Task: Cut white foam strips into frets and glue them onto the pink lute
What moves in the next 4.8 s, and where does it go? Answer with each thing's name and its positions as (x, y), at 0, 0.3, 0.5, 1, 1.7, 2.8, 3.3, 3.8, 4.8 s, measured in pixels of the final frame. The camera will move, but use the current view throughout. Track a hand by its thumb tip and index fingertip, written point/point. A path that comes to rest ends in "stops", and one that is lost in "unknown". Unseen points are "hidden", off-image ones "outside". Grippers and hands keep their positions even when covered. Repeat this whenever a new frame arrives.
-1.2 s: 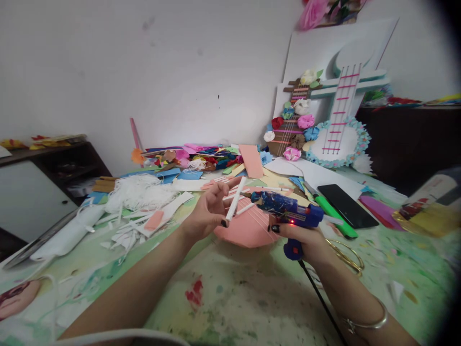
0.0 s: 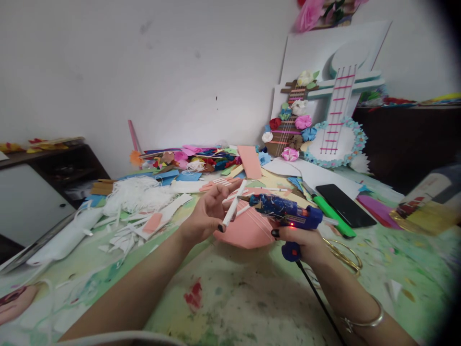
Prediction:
blue hot glue gun: (285, 212) (292, 207) (288, 211) (291, 208) (292, 207) (292, 208) (281, 224) (294, 206) (283, 218)
right hand: (275, 231)/(274, 228) (279, 223)/(274, 217) (276, 229)/(275, 225) (278, 225)/(275, 219) (280, 222)/(276, 216) (279, 224)/(277, 219) (272, 246)/(269, 239) (281, 223)/(283, 222) (271, 240)/(270, 235)

